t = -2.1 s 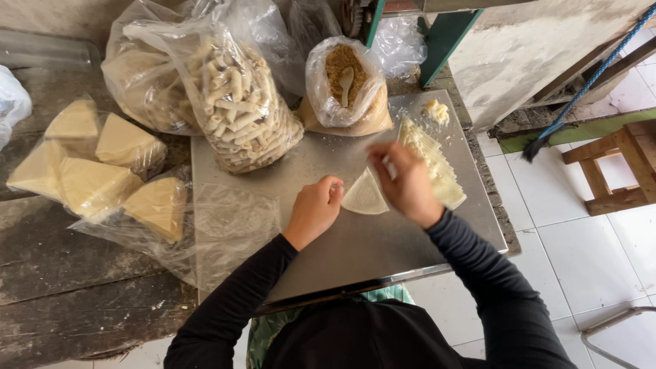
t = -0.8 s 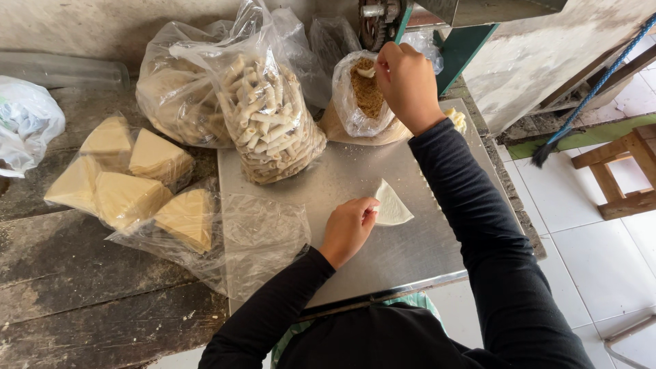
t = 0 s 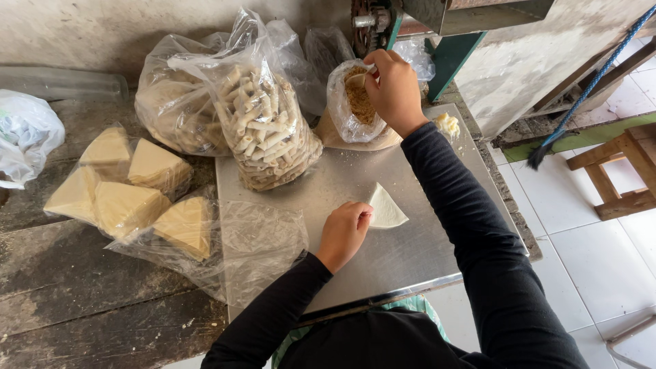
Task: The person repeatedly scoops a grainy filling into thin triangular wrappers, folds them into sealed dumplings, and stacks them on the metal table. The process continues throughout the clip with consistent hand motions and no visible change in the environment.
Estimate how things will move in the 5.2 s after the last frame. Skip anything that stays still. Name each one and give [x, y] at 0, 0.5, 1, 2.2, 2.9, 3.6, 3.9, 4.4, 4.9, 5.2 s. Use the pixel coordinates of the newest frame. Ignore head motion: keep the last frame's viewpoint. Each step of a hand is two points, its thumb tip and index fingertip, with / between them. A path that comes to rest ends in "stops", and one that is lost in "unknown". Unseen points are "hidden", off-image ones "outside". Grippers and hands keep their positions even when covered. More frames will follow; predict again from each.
small cream plastic spoon: [367, 74] [367, 85] [377, 89] [393, 207] [388, 215] [385, 213] [391, 215] [408, 197] [364, 110] [364, 110]
left hand: [369, 215]/[370, 212] [365, 211]/[366, 206] [367, 210]/[366, 206] [365, 211]/[365, 197] [365, 211]/[363, 199] [366, 211]/[362, 196] [366, 210]/[362, 194] [362, 211]/[363, 194] [370, 214]/[369, 197] [375, 213]/[370, 208]
right hand: [369, 75]/[368, 63] [369, 79]/[369, 76] [405, 66]/[393, 70] [414, 213]/[409, 206] [408, 243]/[400, 233] [405, 234]/[396, 225] [413, 239]/[402, 229] [429, 212]/[424, 207] [393, 146]/[395, 133] [399, 213]/[410, 208]

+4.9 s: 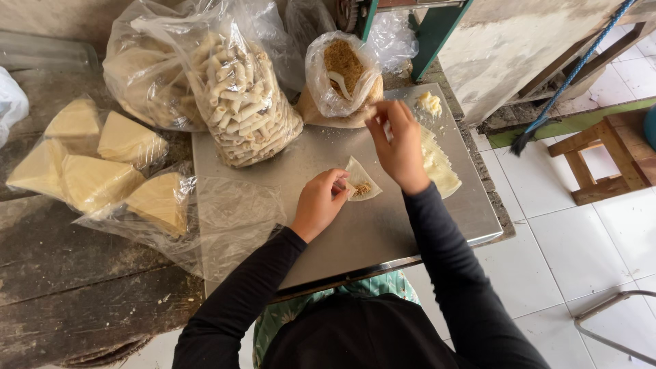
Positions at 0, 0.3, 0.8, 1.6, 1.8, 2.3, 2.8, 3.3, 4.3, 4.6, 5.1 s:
left hand: [347, 192]/[347, 175] [352, 191]/[348, 185] [352, 190]/[350, 190] [353, 192]/[348, 192] [353, 189]/[349, 190] [351, 187]/[346, 187] [354, 186]/[341, 187] [350, 182]/[347, 182] [347, 175]/[344, 174] [349, 174]/[345, 173] [346, 172]/[339, 166]
right hand: [368, 120]/[370, 106] [376, 190]/[387, 186] [365, 191]/[367, 183] [361, 201]/[357, 190] [359, 189]/[358, 187] [357, 182]/[359, 179] [356, 186]/[362, 181] [359, 182]/[360, 179] [356, 173]/[360, 168] [359, 173]/[359, 169] [358, 169]/[363, 162]

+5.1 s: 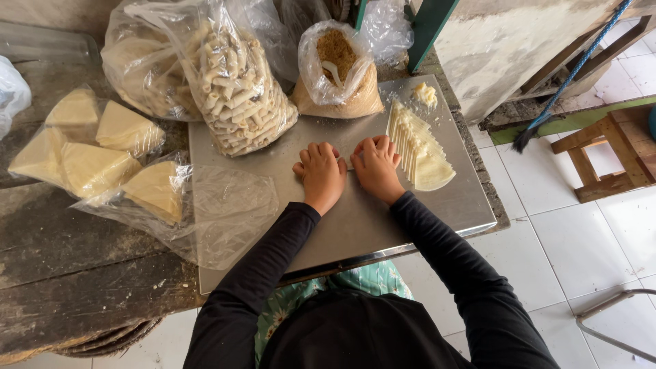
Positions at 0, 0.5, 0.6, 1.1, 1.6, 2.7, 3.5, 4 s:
thin triangular pastry wrapper: [435, 173] [435, 173] [435, 173] [435, 173] [435, 173] [437, 168] [442, 152] [389, 143]
left hand: [340, 161]/[334, 155] [348, 150]/[340, 147] [357, 154]/[345, 149] outside [340, 47]/[327, 52] [409, 183]/[416, 173] [413, 183]/[418, 170] [358, 157]/[357, 153]
right hand: [353, 158]/[359, 152] [354, 131]/[360, 132] [360, 133]/[364, 131] [426, 159]/[427, 156] [444, 177]/[448, 169] [426, 191]/[428, 180] [447, 145]/[448, 144] [379, 136]/[379, 130]

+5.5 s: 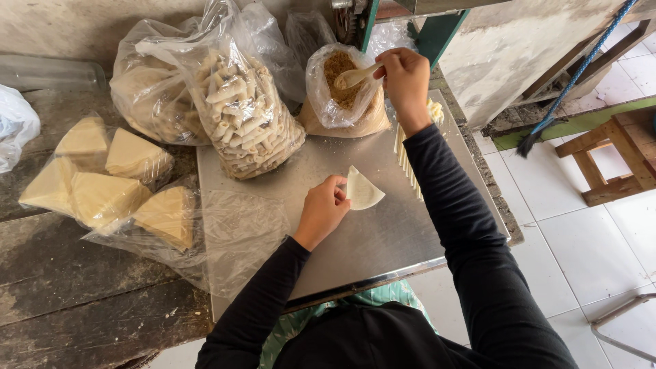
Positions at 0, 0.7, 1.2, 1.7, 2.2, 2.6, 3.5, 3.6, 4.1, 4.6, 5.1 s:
small cream plastic spoon: [358, 76] [375, 178] [370, 200] [383, 197] [357, 83] [340, 89] stops
left hand: [349, 201]/[345, 182] [346, 197]/[342, 182] [345, 196]/[342, 182] [347, 196]/[342, 183] [353, 200]/[349, 186] [356, 196]/[351, 192] [355, 202]/[353, 194] [355, 209]/[354, 197] [351, 202]/[351, 198] [354, 193]/[352, 193] [358, 208]/[353, 208]
right hand: [388, 55]/[377, 60] [408, 161]/[397, 165] [391, 212]/[385, 203] [408, 212]/[405, 204] [376, 95]/[380, 80] [378, 182]/[384, 171] [365, 205]/[359, 193] [364, 206]/[356, 195] [362, 206]/[360, 201] [362, 197]/[367, 189] [368, 207]/[369, 201]

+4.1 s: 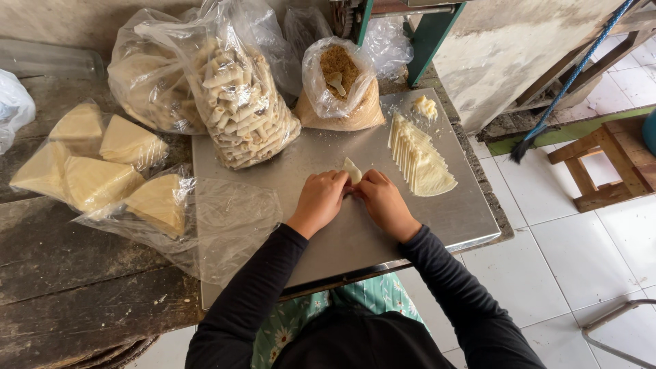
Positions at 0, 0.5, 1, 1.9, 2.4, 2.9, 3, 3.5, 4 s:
thin triangular pastry wrapper: [352, 174] [350, 174] [354, 185] [349, 181] [348, 181] [350, 180] [349, 174] [344, 156] hidden
left hand: [345, 189]/[345, 186] [348, 182]/[346, 182] [352, 196]/[346, 196] [346, 185]/[342, 186] [345, 184]/[343, 183] [345, 183]/[343, 181] [344, 176]/[342, 177] [340, 145]/[333, 148] outside/[196, 2]
right hand: [356, 194]/[354, 189] [356, 187]/[361, 179] [361, 195]/[362, 189] [354, 185]/[358, 182] [354, 185]/[356, 181] [356, 183]/[357, 178] [355, 176]/[356, 172] [350, 142]/[357, 142] [448, 158]/[446, 160]

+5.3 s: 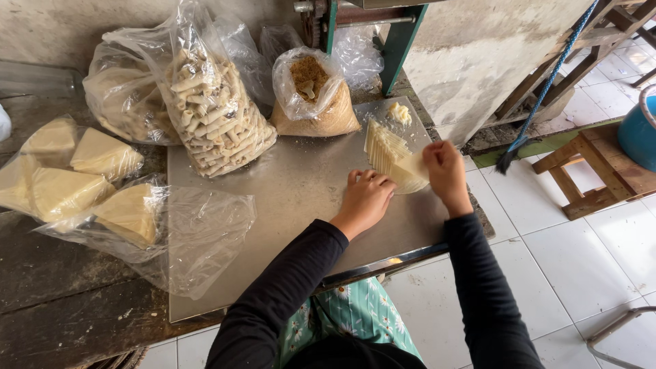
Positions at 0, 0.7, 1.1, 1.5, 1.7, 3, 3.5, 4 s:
small cream plastic spoon: [308, 90] [308, 90] [302, 85] [310, 55] [314, 64] [355, 161] [338, 199] [350, 200]
thin triangular pastry wrapper: [413, 166] [335, 188] [333, 195] stops
left hand: [390, 194]/[393, 189] [328, 176]/[321, 172] [326, 183]/[318, 174] [327, 192]/[319, 186] [328, 193]/[320, 186] [321, 199]/[319, 185] stops
right hand: [424, 150]/[425, 150] [329, 122]/[331, 112] [308, 88]/[312, 84] [312, 56]/[310, 45] [308, 61]/[308, 52] [388, 145]/[377, 145] [357, 209]/[352, 205] [371, 223]/[365, 218]

